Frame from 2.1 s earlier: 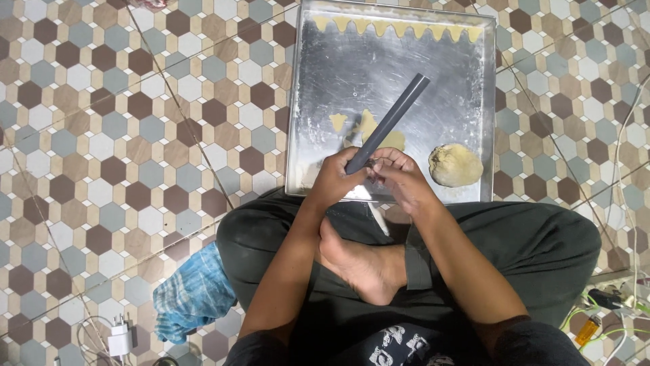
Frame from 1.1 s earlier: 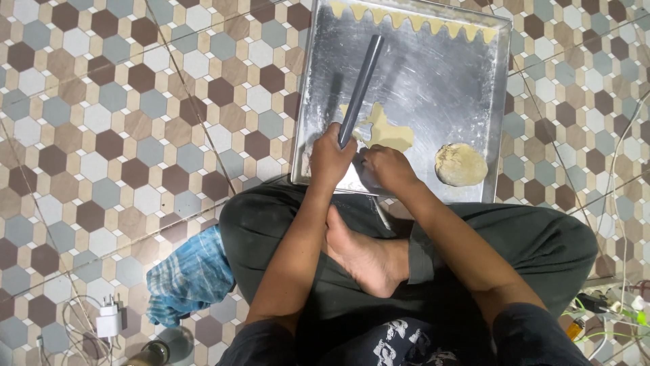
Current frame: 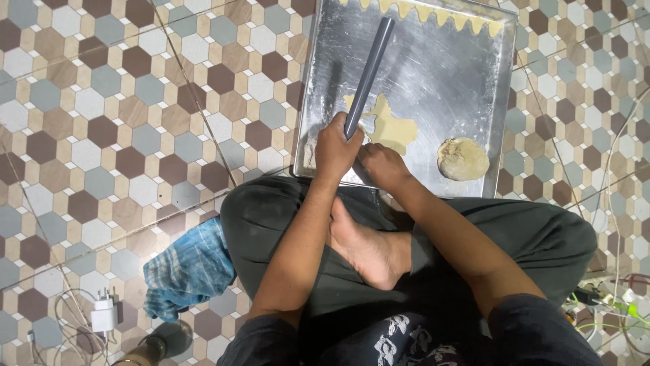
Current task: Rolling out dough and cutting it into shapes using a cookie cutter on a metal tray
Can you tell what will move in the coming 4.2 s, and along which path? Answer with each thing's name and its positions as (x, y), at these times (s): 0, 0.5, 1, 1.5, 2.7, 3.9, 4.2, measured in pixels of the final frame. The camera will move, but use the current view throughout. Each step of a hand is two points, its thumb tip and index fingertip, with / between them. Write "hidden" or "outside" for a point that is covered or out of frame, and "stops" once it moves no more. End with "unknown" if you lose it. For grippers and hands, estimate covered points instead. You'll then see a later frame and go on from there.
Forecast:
dark gray rolling pin: (369, 77) (365, 81) (364, 84) (365, 84) (366, 84) (384, 129) (381, 132)
metal cookie cutter: hidden (373, 155) (380, 167) (377, 167) (388, 130) (379, 134) (379, 134)
left hand: (359, 130)/(353, 130) (357, 130)/(350, 134) (356, 132)/(352, 134) (356, 133)/(352, 135) (356, 133)/(352, 135) (354, 123)/(354, 114) (347, 131)/(349, 110)
right hand: (366, 163)/(363, 158) (378, 151)/(378, 144) (377, 181)/(387, 152) (375, 181)/(378, 159) (389, 143)/(395, 112) (407, 143)/(407, 131) (404, 147)/(408, 134)

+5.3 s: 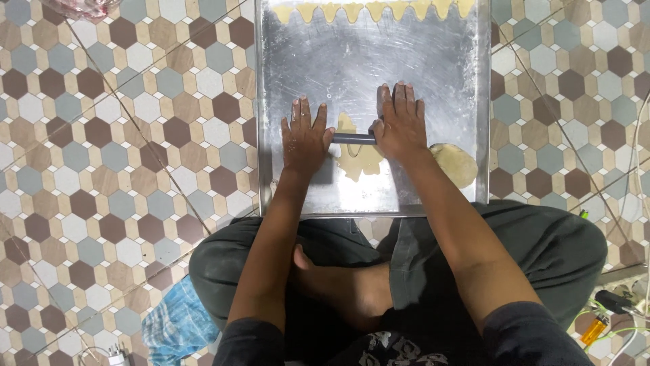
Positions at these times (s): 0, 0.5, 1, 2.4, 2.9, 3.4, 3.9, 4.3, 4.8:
dark gray rolling pin: (353, 139) (352, 146) (348, 152) (349, 149) (349, 150) (350, 140) (346, 151) (348, 152) (349, 137)
left hand: (331, 129)/(322, 105) (331, 149)/(321, 121) (339, 169)/(319, 137) (337, 166)/(322, 130) (340, 168)/(321, 135) (332, 134)/(318, 112) (335, 162)/(320, 131) (338, 174)/(319, 141) (328, 124)/(316, 105)
right hand: (378, 121)/(386, 89) (375, 134)/(384, 99) (376, 141)/(390, 111) (374, 132)/(389, 103) (377, 135)/(392, 107) (373, 116)/(392, 88) (372, 133)/(392, 104) (375, 137)/(392, 110) (374, 112)/(396, 85)

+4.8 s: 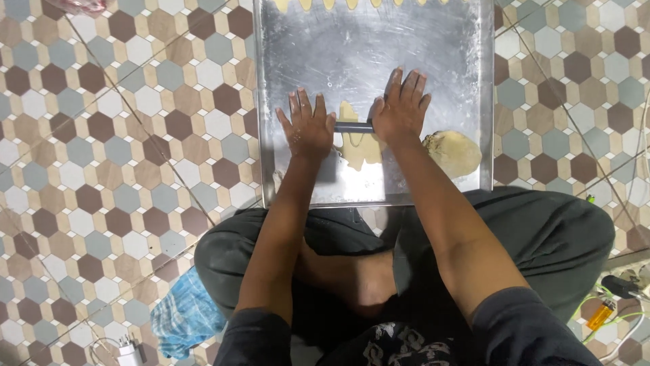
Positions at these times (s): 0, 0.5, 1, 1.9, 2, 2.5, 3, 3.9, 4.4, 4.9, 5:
dark gray rolling pin: (353, 127) (352, 135) (351, 138) (350, 134) (349, 138) (350, 134) (349, 127) (349, 134) (348, 128) (345, 141) (344, 140)
left hand: (332, 114)/(319, 95) (332, 130)/(320, 104) (342, 153)/(321, 123) (328, 135)/(314, 108) (330, 144)/(314, 116) (337, 140)/(314, 115) (328, 112)/(309, 90) (340, 143)/(312, 114) (324, 114)/(305, 91) (335, 152)/(308, 124) (334, 151)/(306, 125)
right hand: (379, 100)/(400, 72) (372, 111)/(396, 82) (377, 121)/(397, 93) (371, 116)/(391, 85) (371, 121)/(391, 91) (374, 116)/(391, 88) (371, 97)/(395, 69) (374, 109)/(396, 83) (369, 88)/(398, 64) (368, 121)/(397, 94) (368, 120)/(395, 94)

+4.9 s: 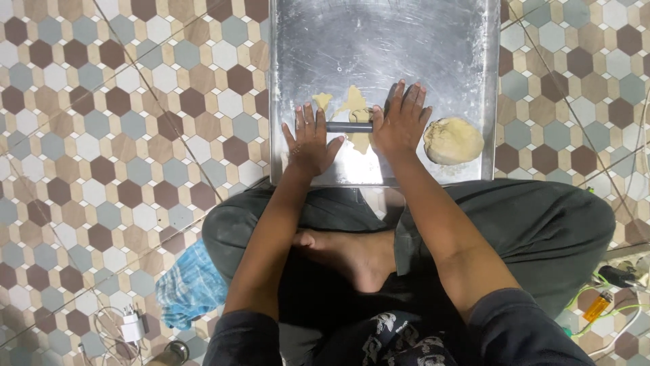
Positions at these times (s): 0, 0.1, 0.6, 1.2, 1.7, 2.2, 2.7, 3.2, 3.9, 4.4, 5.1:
dark gray rolling pin: (352, 127) (352, 127) (354, 113) (354, 128) (357, 118) (356, 119) (354, 126) (363, 141) (351, 176) stops
small metal scraper blade: hidden hidden hidden hidden hidden hidden hidden hidden (382, 113) (385, 114) (401, 112)
left hand: (342, 139)/(318, 111) (341, 137)/(315, 112) (334, 100)/(316, 76) (341, 139)/(321, 108) (338, 111)/(321, 86) (336, 115)/(327, 89) (337, 136)/(326, 108) (323, 135)/(327, 128) (334, 153)/(334, 135) (366, 131)/(360, 112) (365, 133)/(360, 114)
right hand: (376, 108)/(405, 83) (377, 107)/(404, 83) (372, 75)/(403, 55) (372, 109)/(401, 84) (378, 85)/(407, 64) (373, 95)/(403, 69) (374, 109)/(397, 82) (421, 116)/(456, 90) (382, 115)/(383, 113) (382, 119)/(385, 118) (399, 117)/(401, 115)

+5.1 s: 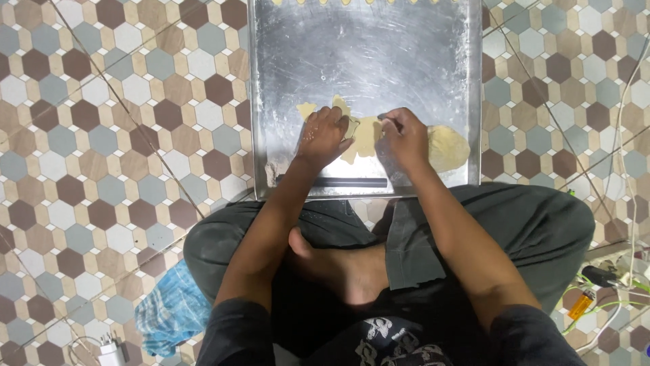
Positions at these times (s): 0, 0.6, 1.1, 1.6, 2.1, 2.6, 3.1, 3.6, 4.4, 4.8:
metal cookie cutter: (349, 128) (348, 130) (350, 124) (363, 134) (353, 130) (242, 115) (231, 106) (227, 99) (220, 88) (218, 81)
cut dough shape: (306, 110) (306, 110) (306, 110) (306, 110) (306, 110) (306, 110) (306, 110) (305, 108) (289, 99) (287, 52)
cut dough shape: (349, 128) (349, 128) (355, 119) (373, 127) (361, 131) (346, 110) (313, 75) stops
small metal scraper blade: (385, 118) (387, 136) (367, 129) (356, 127) (346, 124) (337, 121) (328, 95) (313, 102) hidden hidden
left hand: (349, 140)/(343, 120) (350, 137)/(341, 123) (358, 131)/(351, 108) (364, 145)/(362, 126) (362, 139)/(358, 113) (262, 125)/(220, 109) (255, 114)/(213, 98) (253, 108)/(213, 95) (251, 101)/(217, 88) (254, 106)/(216, 89)
right hand: (383, 123)/(384, 122) (386, 135)/(384, 129) (375, 128)/(368, 120) (363, 136)/(365, 131) (368, 118)/(361, 132) (347, 118)/(352, 109) (321, 107)/(326, 90) (314, 122)/(313, 98) (294, 110)/(296, 103) (301, 61)/(295, 55)

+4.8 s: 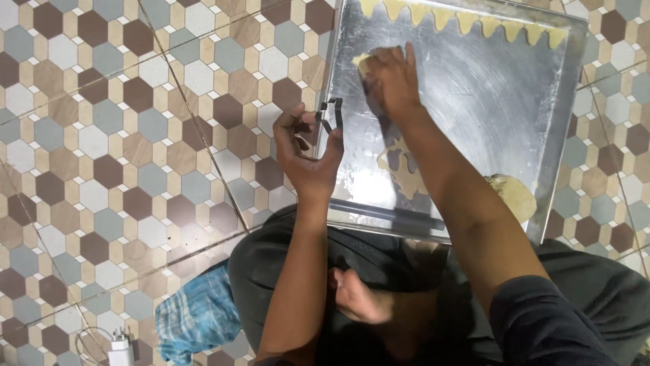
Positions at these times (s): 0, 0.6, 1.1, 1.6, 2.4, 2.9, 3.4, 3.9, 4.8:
cut dough shape: (362, 63) (361, 26) stops
cut dough shape: (383, 93) (383, 93) (383, 93) (384, 89) (384, 38) (383, 33) (383, 33) (381, 32) (375, 29)
right hand: (370, 73)/(365, 66) (365, 40)/(364, 34) (364, 37)/(363, 28) (379, 93)/(391, 64) (388, 54)/(390, 37) (387, 47)/(388, 30) (384, 50)/(389, 29) (383, 46)/(387, 30) (370, 46)/(377, 36)

